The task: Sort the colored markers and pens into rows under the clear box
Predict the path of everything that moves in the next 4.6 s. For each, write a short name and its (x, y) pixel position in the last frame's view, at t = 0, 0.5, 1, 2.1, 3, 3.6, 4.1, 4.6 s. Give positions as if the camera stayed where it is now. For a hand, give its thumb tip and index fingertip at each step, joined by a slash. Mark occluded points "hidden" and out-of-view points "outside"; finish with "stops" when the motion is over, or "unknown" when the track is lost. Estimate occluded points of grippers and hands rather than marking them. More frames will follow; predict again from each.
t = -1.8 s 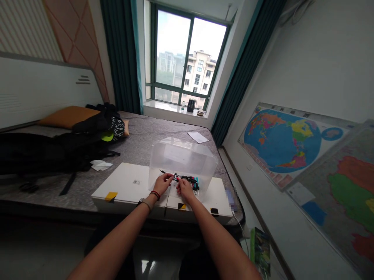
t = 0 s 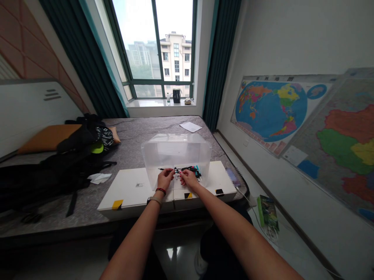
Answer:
black pen: (165, 170) (166, 169) (173, 168) hidden hidden hidden hidden hidden
right hand: (179, 172)/(182, 175) (181, 174)/(185, 173) (182, 172)/(184, 175) (186, 168)/(183, 178) (180, 172)/(181, 177) (182, 170)/(182, 178) stops

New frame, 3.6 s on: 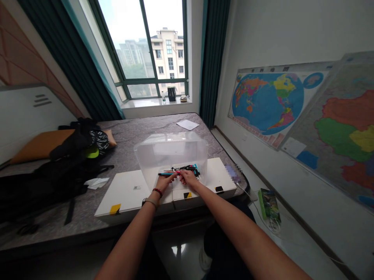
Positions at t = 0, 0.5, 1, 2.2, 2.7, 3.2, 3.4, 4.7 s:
left hand: (176, 173)/(176, 175) (177, 173)/(176, 175) (176, 172)/(175, 175) (174, 171)/(173, 177) (173, 171)/(173, 176) (173, 171)/(173, 176) (172, 171)/(172, 177) (169, 171)/(168, 171)
right hand: (180, 169)/(180, 178) (180, 170)/(180, 176) (180, 169)/(180, 176) (178, 172)/(179, 178) (175, 174)/(176, 177) (183, 192)/(182, 192) (182, 191)/(181, 191) (179, 169)/(180, 174)

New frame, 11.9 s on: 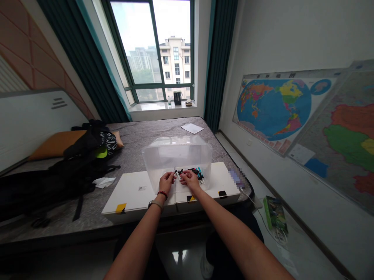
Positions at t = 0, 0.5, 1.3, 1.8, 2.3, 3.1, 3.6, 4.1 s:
left hand: (174, 172)/(175, 174) (182, 178)/(182, 178) (181, 178)/(182, 178) (181, 178)/(181, 178) (181, 178)/(181, 179) (173, 172)/(173, 173) (172, 172)/(171, 174) (182, 179)/(182, 177)
right hand: (182, 175)/(183, 174) (182, 174)/(182, 176) (181, 175)/(183, 178) (188, 170)/(188, 173) (184, 172)/(184, 176) (182, 174)/(182, 177) (180, 176)/(182, 175) (184, 172)/(185, 176)

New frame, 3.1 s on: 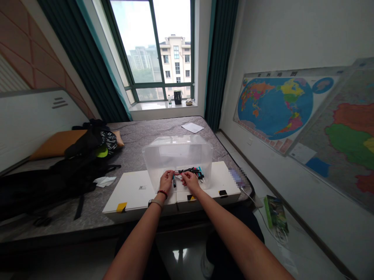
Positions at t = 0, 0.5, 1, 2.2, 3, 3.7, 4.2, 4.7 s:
teal pen: hidden (177, 173) (182, 176) (185, 172) hidden hidden hidden hidden
left hand: (173, 171)/(174, 173) (173, 171)/(172, 173) (183, 178)/(182, 176) (178, 174)/(176, 175) (182, 177)/(182, 176) (177, 174)/(169, 166) (174, 174)/(175, 175) unknown
right hand: (182, 174)/(183, 176) (181, 175)/(183, 175) (185, 171)/(186, 175) (185, 174)/(187, 167) (182, 175)/(184, 176) (184, 176)/(184, 174) (184, 176)/(184, 175) (186, 170)/(186, 169)

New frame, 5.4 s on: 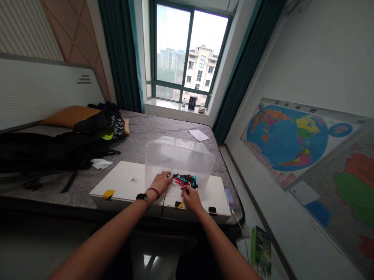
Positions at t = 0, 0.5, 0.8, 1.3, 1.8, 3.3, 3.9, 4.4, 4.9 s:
left hand: (170, 182)/(173, 181) (167, 177)/(169, 175) (162, 176)/(161, 171) (162, 177)/(165, 174) (162, 179)/(167, 175) (166, 179)/(168, 175) stops
right hand: (184, 191)/(180, 190) (185, 190)/(182, 190) (183, 189)/(181, 189) (171, 179)/(171, 177) (176, 178)/(176, 177) (167, 170)/(169, 170) (175, 171)/(173, 170) (174, 183)/(174, 183) (172, 172)/(171, 172)

